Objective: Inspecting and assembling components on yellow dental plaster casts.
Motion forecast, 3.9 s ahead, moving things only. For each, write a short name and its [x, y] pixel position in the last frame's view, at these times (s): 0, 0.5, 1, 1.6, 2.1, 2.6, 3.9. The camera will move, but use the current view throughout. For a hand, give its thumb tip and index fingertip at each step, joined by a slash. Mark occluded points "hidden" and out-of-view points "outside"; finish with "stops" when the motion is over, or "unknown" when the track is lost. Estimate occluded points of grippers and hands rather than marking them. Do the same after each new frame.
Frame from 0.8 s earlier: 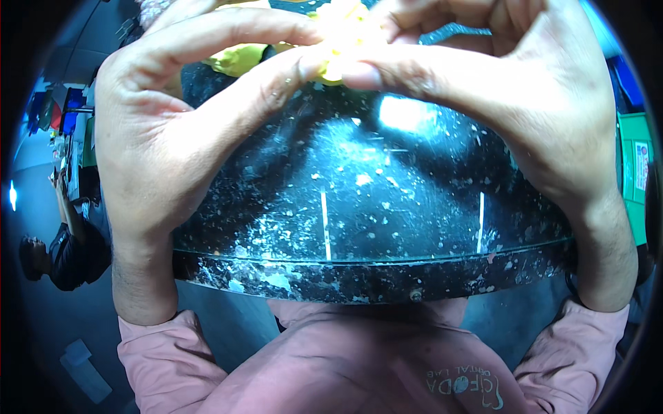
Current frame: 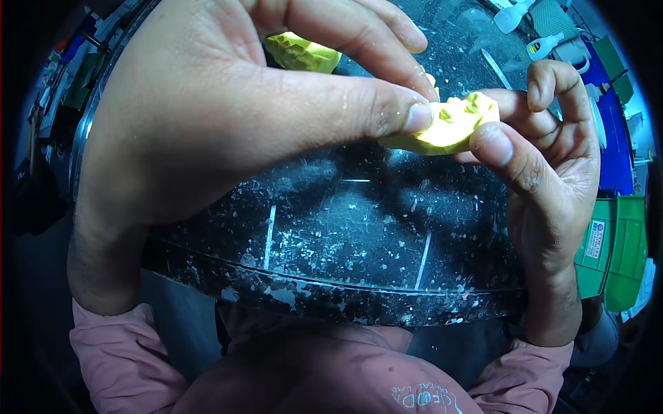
small yellow partial dental cast: [448, 124] [475, 112] [527, 147] [535, 176] [525, 163] [513, 161] [454, 140]
small white dental crown: hidden hidden [488, 139] [485, 168] [478, 170] hidden [399, 131]
left hand: [358, 110]/[386, 75] [368, 107]/[405, 70] [338, 139]/[417, 73] [298, 161]/[385, 92] [315, 161]/[400, 99] [304, 168]/[374, 107] [348, 158]/[344, 97]
right hand: [493, 143]/[525, 90] [482, 149]/[560, 105] [502, 206]/[604, 167] [457, 265]/[591, 177] [473, 258]/[602, 192] [452, 242]/[550, 155] [469, 177]/[561, 143]

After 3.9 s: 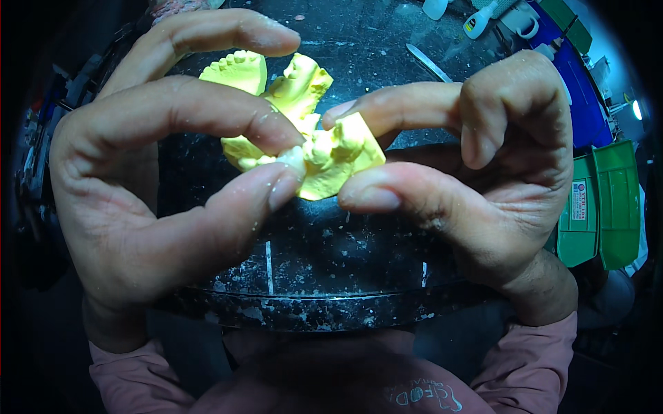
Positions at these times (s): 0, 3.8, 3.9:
small yellow partial dental cast: [334, 157] [302, 141] [297, 144]
small white dental crown: [292, 161] [266, 143] [255, 137]
left hand: [250, 197]/[240, 147] [252, 189]/[247, 124] [252, 187]/[237, 118]
right hand: [362, 187]/[470, 119] [341, 161]/[350, 134] [334, 163]/[339, 135]

